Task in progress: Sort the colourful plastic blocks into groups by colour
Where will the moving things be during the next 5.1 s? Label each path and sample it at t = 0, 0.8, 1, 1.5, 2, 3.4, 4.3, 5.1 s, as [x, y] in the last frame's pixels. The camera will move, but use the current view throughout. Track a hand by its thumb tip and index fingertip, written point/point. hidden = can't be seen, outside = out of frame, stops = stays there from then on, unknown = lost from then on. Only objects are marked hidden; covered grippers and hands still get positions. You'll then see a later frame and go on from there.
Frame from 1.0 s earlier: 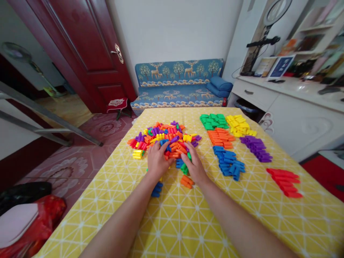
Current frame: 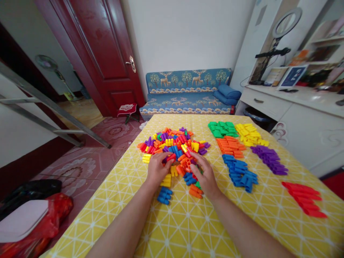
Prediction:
small yellow block: [184, 148] [182, 162] [174, 154] [151, 156] [153, 168] stops
small red block: [189, 154] [192, 162] [194, 155] [194, 160] hidden hidden hidden hidden
yellow three-peg block: hidden hidden hidden hidden [181, 166] [188, 163] [186, 164] [185, 164]
left hand: [173, 160]/[173, 155] [182, 165]/[183, 161] [173, 157]/[174, 153] [153, 156]/[157, 152] [183, 166]/[190, 161] [184, 167]/[185, 160] [186, 167]/[184, 161] [186, 173]/[183, 169]
right hand: [191, 165]/[190, 154] [192, 164]/[194, 160] [197, 160]/[197, 157] [194, 161]/[192, 160] [186, 169]/[187, 157] [187, 169]/[189, 158] [193, 165]/[189, 159] [184, 170]/[185, 157]

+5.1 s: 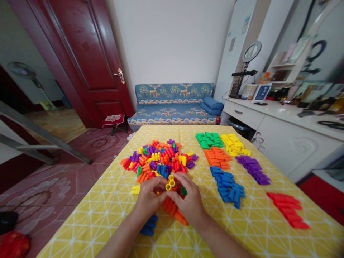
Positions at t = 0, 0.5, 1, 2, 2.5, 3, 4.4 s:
yellow three-peg block: [170, 183] [171, 182] [173, 181] [174, 200] [171, 188] [174, 186] [231, 149]
left hand: [172, 193]/[169, 189] [171, 192]/[169, 190] [171, 192]/[170, 188] [172, 195]/[174, 186] [173, 194]/[172, 177] [174, 193]/[177, 190] [172, 192]/[175, 194]
right hand: [169, 190]/[171, 175] [171, 191]/[173, 175] [173, 189]/[174, 175] [179, 204]/[174, 193] [180, 195]/[172, 179] [180, 187]/[177, 180] [230, 143]/[231, 144]

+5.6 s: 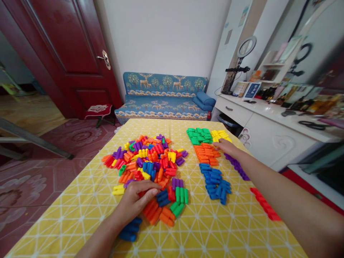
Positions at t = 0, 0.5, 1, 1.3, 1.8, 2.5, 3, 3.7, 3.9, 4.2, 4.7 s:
small blue block: hidden hidden hidden hidden hidden hidden hidden [139, 172] [143, 174] [147, 175] [149, 178]
blue three-peg block: hidden hidden hidden hidden [148, 170] [148, 170] [158, 184] [159, 203] [155, 207] [151, 214] [144, 219]
left hand: [158, 190]/[161, 192] [157, 190]/[161, 192] [157, 189]/[162, 190] [158, 189]/[162, 191] [149, 182]/[154, 185] [152, 187]/[153, 164] [149, 186]/[154, 189] [141, 174]/[137, 170] [146, 177]/[142, 172] [148, 180]/[146, 174] [150, 182]/[150, 177]

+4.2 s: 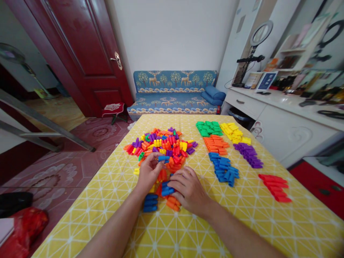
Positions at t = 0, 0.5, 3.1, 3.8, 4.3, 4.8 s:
right hand: [173, 191]/[168, 187] [167, 204]/[167, 194] [230, 158]/[231, 151] [227, 165]/[222, 160] [228, 163]/[224, 156] [231, 160]/[226, 155]

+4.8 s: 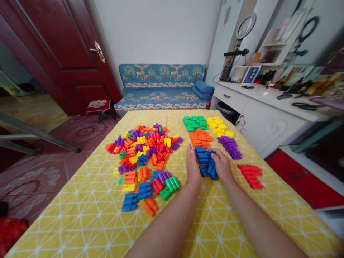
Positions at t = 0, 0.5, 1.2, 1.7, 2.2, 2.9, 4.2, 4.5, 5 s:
blue three-peg block: [145, 190] [145, 190] [145, 190] [138, 190] [212, 165] [216, 169] [206, 169] stops
right hand: [212, 154]/[208, 149] [211, 158]/[207, 152] [157, 190]/[152, 176] [144, 191]/[139, 186] [218, 166]/[212, 161] [218, 171]/[215, 166] [205, 174]/[200, 166] stops

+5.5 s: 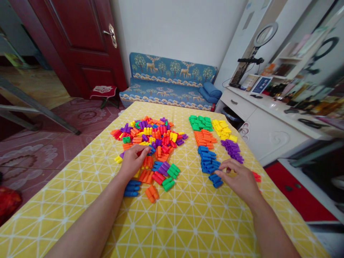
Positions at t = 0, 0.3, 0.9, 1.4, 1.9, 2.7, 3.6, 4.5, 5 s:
blue plastic block: [216, 181] [217, 183] [225, 176] [219, 164] [216, 164] [216, 164] hidden hidden hidden
green three-peg block: [174, 171] [174, 171] [174, 171] [174, 171] [174, 171] [172, 164] [197, 133] [195, 125] [195, 125]
yellow plastic block: hidden hidden [174, 137] [174, 137] [174, 137] [174, 137] [174, 137] [174, 140] [162, 154]
left hand: [149, 148]/[150, 151] [149, 149]/[150, 151] [149, 149]/[151, 151] [149, 149]/[150, 150] [148, 148]/[151, 151] [167, 171]/[173, 161] [167, 157]/[172, 143] [164, 144]/[165, 136] [154, 147]/[159, 136]
right hand: [216, 172]/[217, 171] [218, 186]/[214, 181] [227, 180]/[226, 173] [220, 167]/[218, 159] [184, 177]/[182, 166] [173, 170]/[173, 159] [193, 134]/[191, 131] [172, 142]/[174, 133] [157, 157]/[158, 146]

